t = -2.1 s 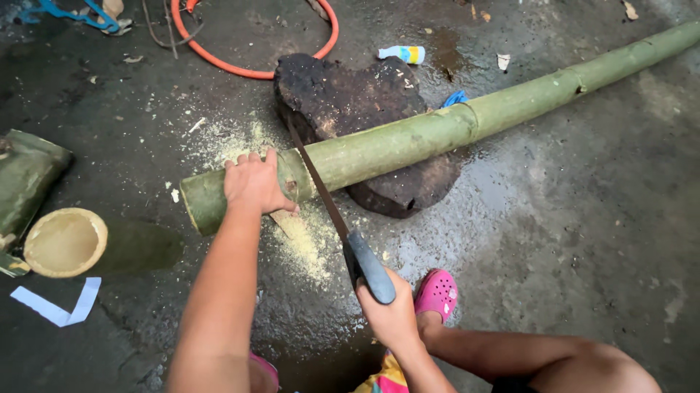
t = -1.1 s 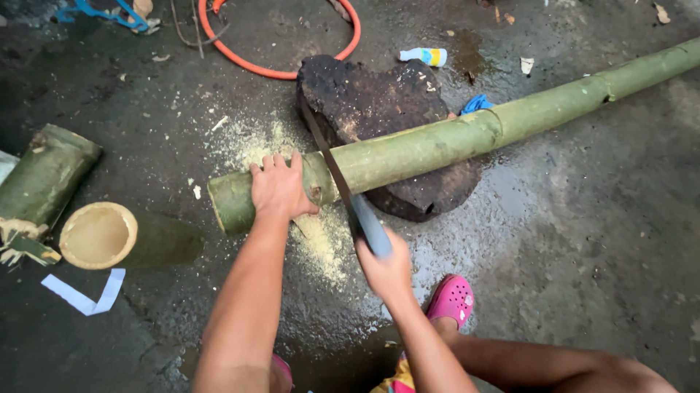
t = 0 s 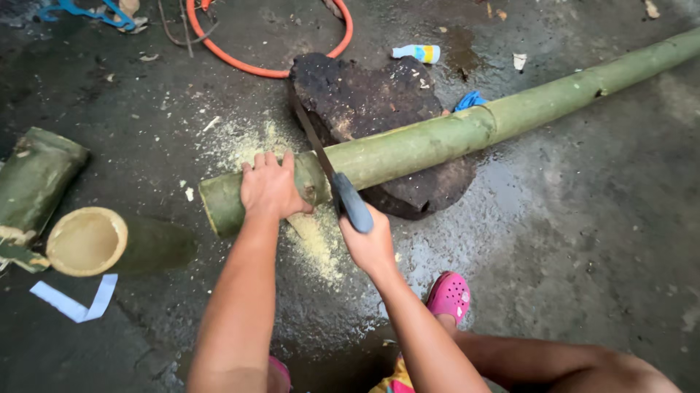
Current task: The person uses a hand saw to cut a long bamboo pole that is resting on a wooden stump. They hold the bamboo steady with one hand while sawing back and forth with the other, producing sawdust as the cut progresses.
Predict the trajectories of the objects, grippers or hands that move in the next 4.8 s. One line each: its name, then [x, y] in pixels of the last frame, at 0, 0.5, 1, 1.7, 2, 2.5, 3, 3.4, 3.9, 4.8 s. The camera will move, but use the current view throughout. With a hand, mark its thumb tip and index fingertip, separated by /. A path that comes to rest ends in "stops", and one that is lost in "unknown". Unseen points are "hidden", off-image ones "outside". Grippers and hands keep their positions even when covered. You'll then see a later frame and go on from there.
hand saw with grey handle: [331, 175] [337, 190] [351, 218] [334, 187] [353, 220] [336, 183] [335, 188] [336, 176] [348, 208] [355, 224]
right hand: [345, 217]/[349, 216] [352, 234]/[357, 232] [370, 271]/[375, 270] [352, 228]/[355, 227] [373, 269]/[377, 270] [354, 227]/[357, 228] [348, 236]/[351, 235] [354, 221]/[357, 225] [368, 257]/[374, 260] [373, 278]/[376, 281]

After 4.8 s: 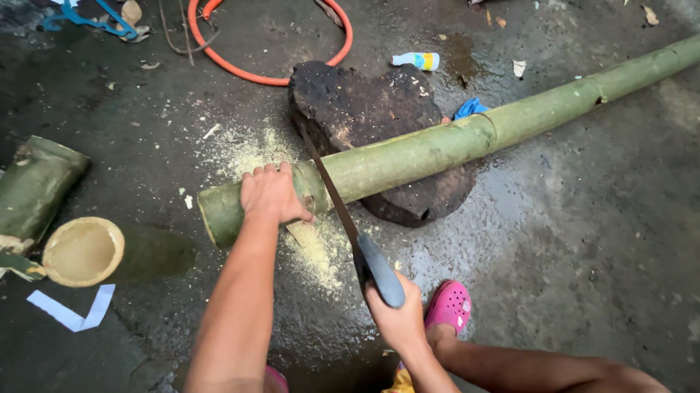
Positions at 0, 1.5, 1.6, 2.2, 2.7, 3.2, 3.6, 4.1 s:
hand saw with grey handle: [351, 231] [334, 185] [333, 186] [362, 231] [384, 232] [378, 263] [347, 195] [365, 208]
long green bamboo pole: [445, 146] [451, 149] [450, 146] [459, 155] [463, 157] [458, 163] [465, 159] [463, 161]
left hand: [311, 223]/[277, 170] [315, 226]/[286, 169] [313, 226]/[286, 165] [323, 238]/[293, 179] [325, 238]/[298, 176] [331, 234]/[291, 180] [335, 232]/[296, 177] [338, 239]/[305, 170]
right hand: [369, 286]/[372, 289] [348, 231]/[351, 231] [348, 233]/[351, 233] [380, 281]/[381, 285] [399, 281]/[403, 289] [397, 316]/[399, 314] [362, 242]/[365, 241] [383, 254]/[385, 257]

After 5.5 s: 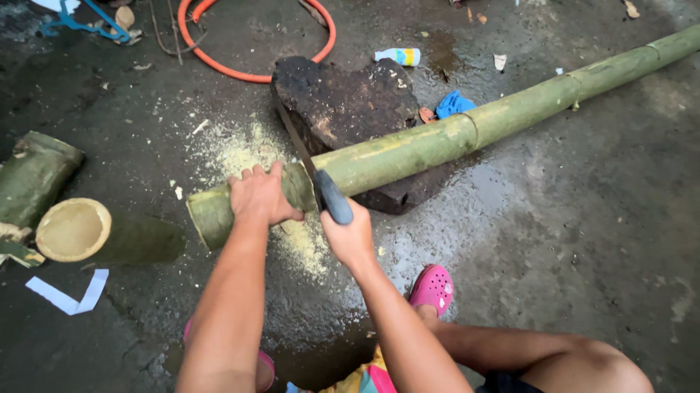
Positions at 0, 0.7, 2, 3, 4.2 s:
hand saw with grey handle: [312, 171] [320, 199] [317, 205] [336, 240] [299, 166]
long green bamboo pole: [429, 144] [421, 144] stops
left hand: [301, 222]/[275, 164] [298, 221]/[267, 168] [295, 226]/[265, 165] [296, 225]/[264, 169] [293, 220]/[261, 173]
right hand: [326, 214]/[330, 215] [337, 247]/[342, 250] [334, 248]/[338, 250] [354, 288]/[358, 291] [316, 204]/[320, 204]

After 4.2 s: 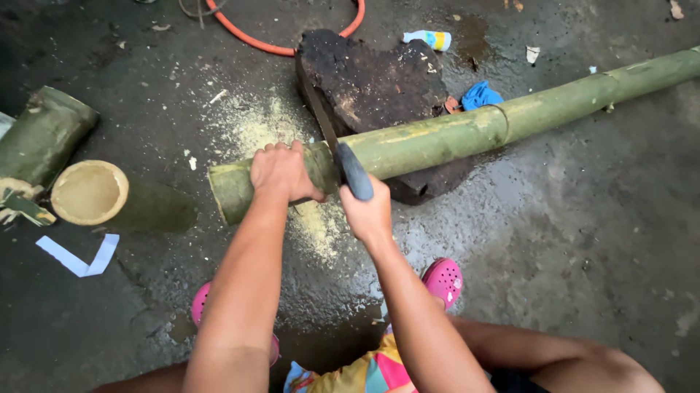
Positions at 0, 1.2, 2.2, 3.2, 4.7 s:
hand saw with grey handle: [334, 147] [357, 198] [346, 162] [338, 150] [341, 158]
right hand: [348, 189]/[351, 189] [375, 249]/[378, 252] [361, 201]/[362, 206] [352, 188]/[354, 190] [352, 204]/[355, 202]

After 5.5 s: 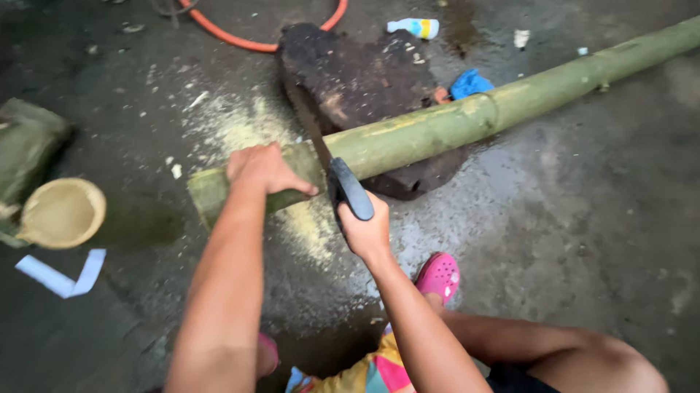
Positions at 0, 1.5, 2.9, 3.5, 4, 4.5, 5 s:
hand saw with grey handle: [327, 162] [338, 141] [365, 163] [361, 170] [352, 175] [347, 183] [329, 159]
long green bamboo pole: [446, 127] [452, 123] [457, 121] [454, 111] [449, 113] [443, 111] [442, 108]
left hand: [311, 201]/[271, 159] [321, 194]/[285, 147] [212, 160]/[208, 172] [212, 159]/[207, 161] [305, 196]/[281, 127] [304, 190]/[270, 123] [305, 188]/[267, 121]
right hand: [345, 204]/[347, 205] [359, 180]/[365, 183] [386, 208]/[391, 213] [378, 214]/[381, 220] [371, 228]/[377, 221] [366, 232]/[372, 235] [344, 208]/[349, 210]

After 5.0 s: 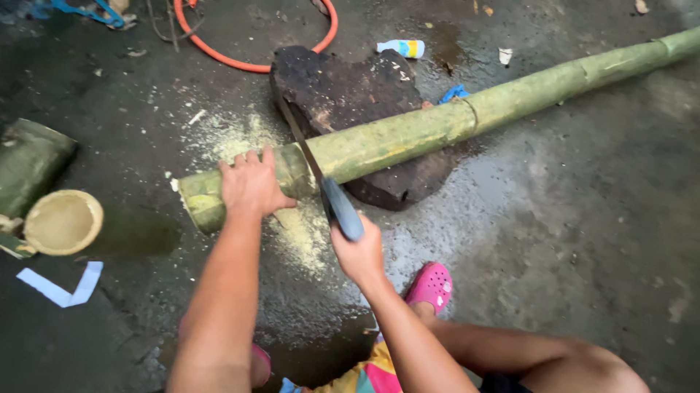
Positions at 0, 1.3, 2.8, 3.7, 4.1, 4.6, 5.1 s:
hand saw with grey handle: [319, 178] [307, 162] [341, 226] [337, 222] [313, 180] [323, 190] [323, 180]
right hand: [334, 225]/[339, 227] [323, 206]/[328, 207] [362, 280]/[364, 279] [355, 275]/[358, 278] [328, 226]/[332, 227] [341, 240]/[346, 243] [340, 224]/[344, 230]

